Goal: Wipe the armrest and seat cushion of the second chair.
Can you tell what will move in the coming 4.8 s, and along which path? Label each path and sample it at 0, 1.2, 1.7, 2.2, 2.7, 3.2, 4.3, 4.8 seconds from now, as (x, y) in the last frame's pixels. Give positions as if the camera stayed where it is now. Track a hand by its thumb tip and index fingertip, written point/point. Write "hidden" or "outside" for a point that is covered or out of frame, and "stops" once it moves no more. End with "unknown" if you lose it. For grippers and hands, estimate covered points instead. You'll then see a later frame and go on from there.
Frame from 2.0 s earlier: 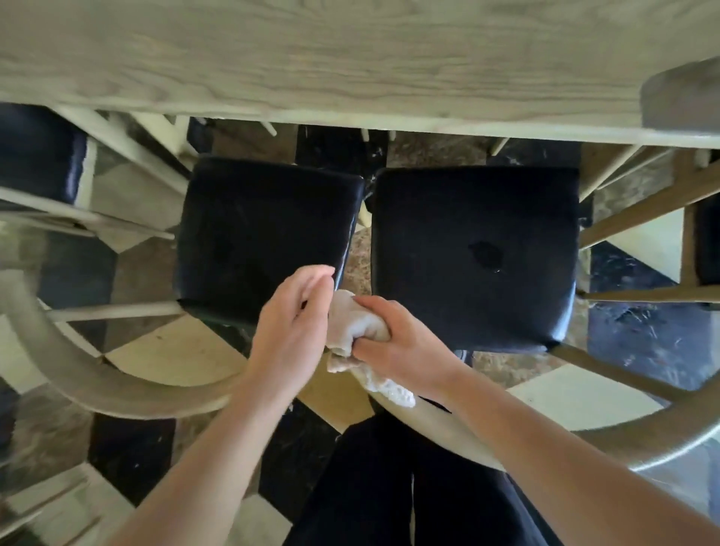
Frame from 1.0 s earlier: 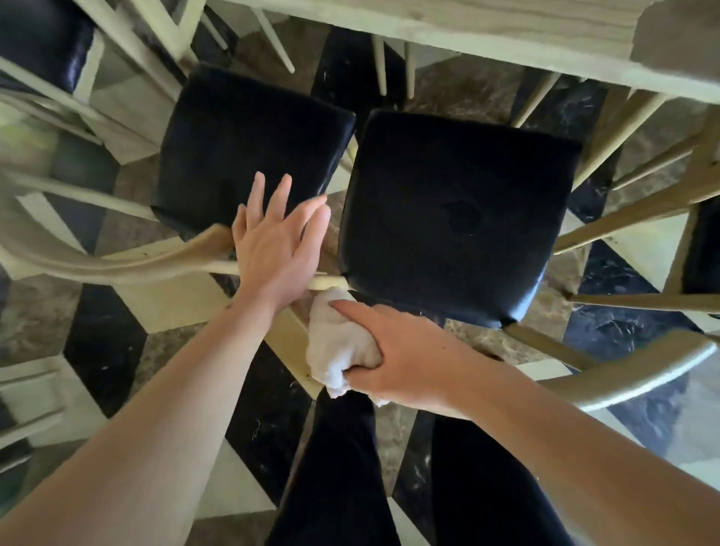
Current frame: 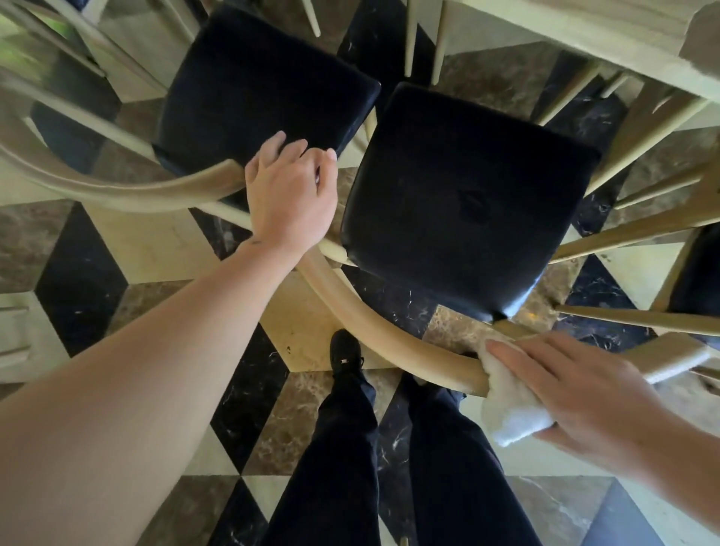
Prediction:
white towel: (512, 394) (384, 353) (388, 294) (392, 238) (324, 263) (339, 259) (337, 252) (317, 260)
left hand: (319, 149)/(317, 168) (332, 181)/(324, 180) (325, 188)/(326, 187) (313, 155)/(328, 165) (331, 174)/(334, 167) (330, 153)/(333, 142) (324, 156)/(325, 135) (325, 154)/(329, 146)
right hand: (525, 458)/(494, 354) (414, 396)/(392, 320) unknown

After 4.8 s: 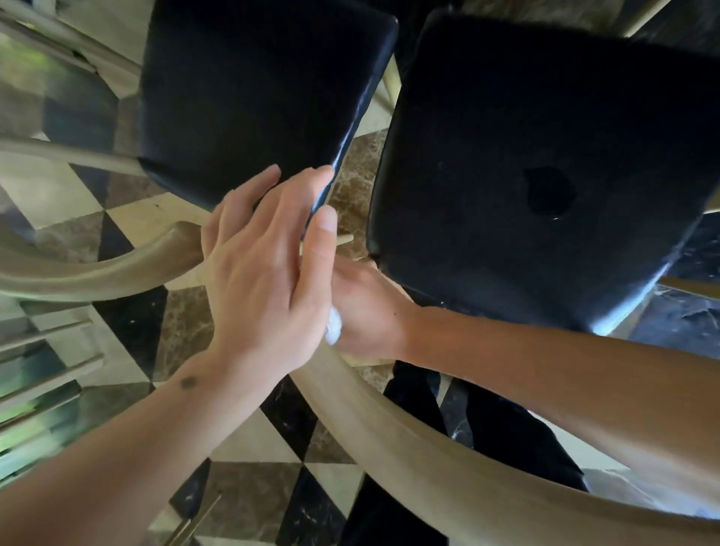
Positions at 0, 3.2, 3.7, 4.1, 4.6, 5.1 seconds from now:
white towel: (333, 325) hidden hidden hidden (693, 180) (568, 195)
left hand: (309, 206)/(321, 172) outside/(690, 401) outside/(691, 406) outside/(670, 405) (580, 232)/(553, 160) (440, 158)/(443, 117)

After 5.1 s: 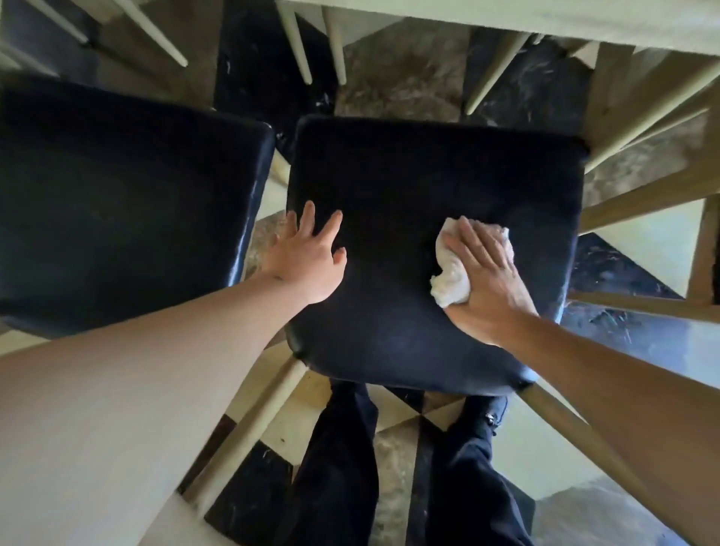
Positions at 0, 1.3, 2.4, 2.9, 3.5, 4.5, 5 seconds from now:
white towel: (464, 261) (393, 304) (507, 228) (364, 145) (503, 177) (339, 345) (341, 236)
left hand: (341, 247)/(334, 207) (331, 208)/(348, 161) (345, 200)/(346, 165) (297, 137)/(303, 130) (314, 152)/(320, 141) (329, 189)/(334, 156) (327, 177)/(332, 155)
right hand: (442, 293)/(446, 236) (405, 345)/(367, 304) (516, 260)/(493, 212) (336, 157)/(347, 109) (502, 221)/(487, 168) (360, 356)/(317, 350) (319, 274)/(321, 219)

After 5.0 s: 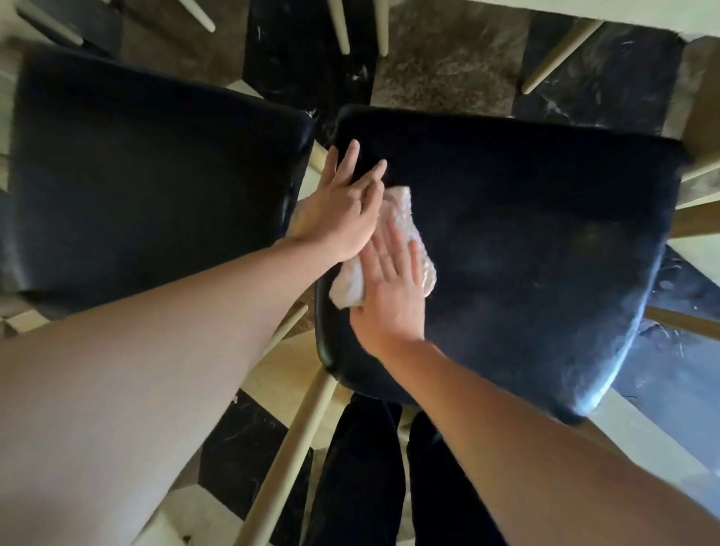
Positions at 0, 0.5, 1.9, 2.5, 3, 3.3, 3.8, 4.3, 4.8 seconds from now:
white towel: (385, 250) (451, 387) (634, 302) (622, 320) (495, 368) (556, 393) (711, 273) (556, 285) (600, 302)
left hand: (374, 182)/(378, 154) (374, 206)/(376, 158) (511, 266)/(526, 221) (511, 264)/(529, 218) (508, 265)/(528, 221) (495, 263)/(521, 225) (494, 265)/(519, 225) (468, 296)/(454, 225) (434, 283)/(442, 226)
right hand: (358, 290)/(363, 229) (483, 405)/(435, 396) (656, 305)/(638, 275) (647, 377)/(622, 330) (524, 400)/(475, 392) (611, 418)/(557, 420) outside (523, 324)/(529, 262) (632, 348)/(608, 282)

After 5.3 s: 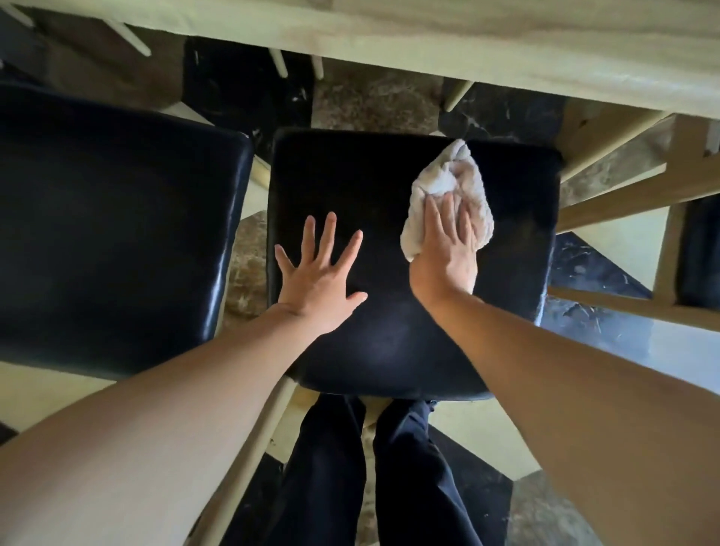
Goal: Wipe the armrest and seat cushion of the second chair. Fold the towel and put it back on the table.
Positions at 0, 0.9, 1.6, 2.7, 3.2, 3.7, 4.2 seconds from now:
white towel: (447, 203) (411, 303) outside hidden outside outside outside
left hand: (367, 290)/(355, 228) (414, 303)/(384, 254) unknown
right hand: (426, 252)/(433, 194) (410, 296)/(396, 250) unknown

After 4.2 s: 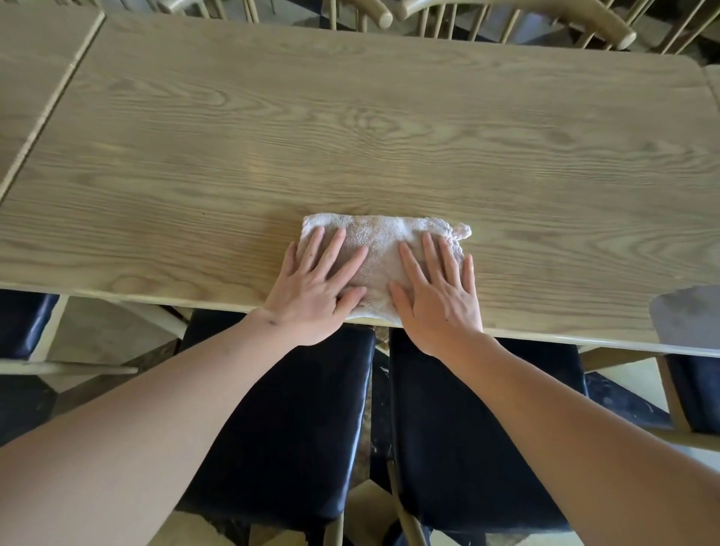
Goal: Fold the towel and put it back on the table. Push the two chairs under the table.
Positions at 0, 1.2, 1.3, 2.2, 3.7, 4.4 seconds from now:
wooden chair with black seat: (281, 426) (281, 426) (281, 426) (264, 417) (269, 398) (260, 374)
left hand: (361, 288)/(362, 244) outside outside outside outside/(17, 530) (26, 545)/(20, 485)
right hand: (394, 278)/(409, 238) outside outside outside outside outside/(366, 536)

